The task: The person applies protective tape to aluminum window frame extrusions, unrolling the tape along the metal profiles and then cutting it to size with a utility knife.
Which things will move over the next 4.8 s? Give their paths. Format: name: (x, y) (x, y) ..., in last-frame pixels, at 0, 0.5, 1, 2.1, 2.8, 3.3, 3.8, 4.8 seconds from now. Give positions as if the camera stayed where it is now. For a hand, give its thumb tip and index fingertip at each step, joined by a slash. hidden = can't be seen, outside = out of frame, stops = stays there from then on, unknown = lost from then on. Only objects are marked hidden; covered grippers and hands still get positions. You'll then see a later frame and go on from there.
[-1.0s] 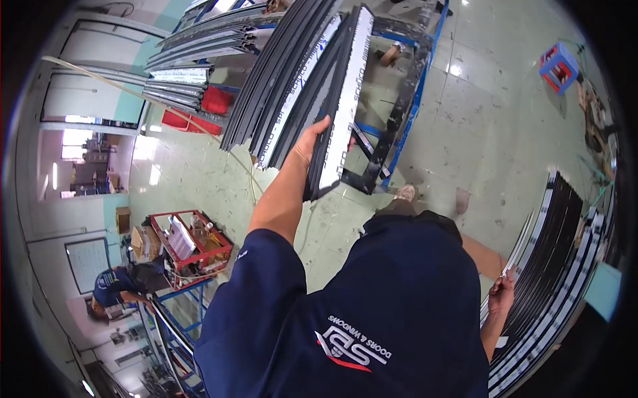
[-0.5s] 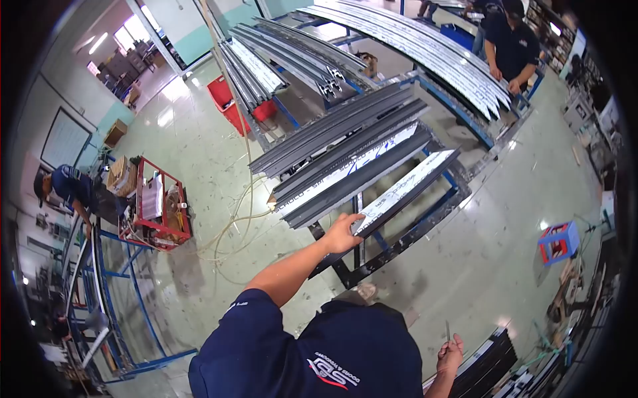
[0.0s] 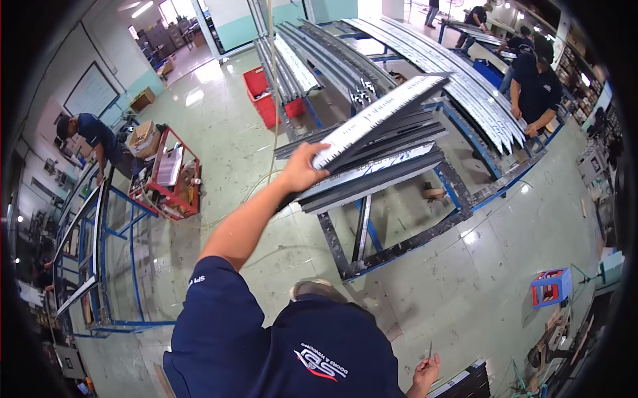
short dark aluminum profile with white tape: (364, 131) (334, 108) (391, 123) (481, 139) (472, 139) (481, 138) (473, 148) (472, 140)
slim metal utility knife: (430, 354) (380, 353) (363, 366) hidden (514, 331) (538, 282) (545, 267) (544, 201)
left hand: (325, 173)/(327, 147) (314, 124)/(318, 110) (391, 129)/(387, 117) (496, 154)/(480, 143) (489, 151)/(470, 146) (490, 146)/(490, 149) (482, 151)/(476, 158) (477, 178)/(473, 176)
right hand: (431, 359)/(436, 354) (378, 359)/(386, 357) (360, 371)/(368, 371) outside/(440, 389) (516, 331)/(516, 330) (540, 284)/(539, 281) (547, 269)/(546, 265) (544, 205)/(542, 203)

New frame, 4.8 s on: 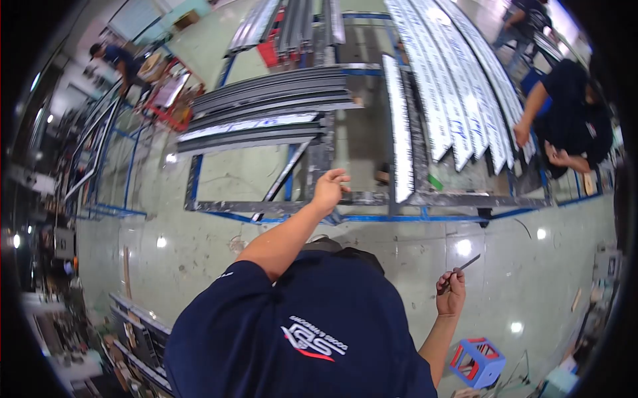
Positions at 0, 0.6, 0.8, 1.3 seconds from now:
second dark aluminum profile with white tape: (249, 140) (243, 140) (245, 144) (235, 156)
slim metal utility knife: (460, 270) (341, 230) (329, 233) (323, 226)
left hand: (339, 173)/(341, 169) (235, 148)/(234, 128) (234, 147)/(235, 135) (218, 166)/(226, 145)
right hand: (453, 275)/(454, 270) (338, 238)/(339, 236) (324, 241)/(325, 240) (318, 234)/(319, 233)

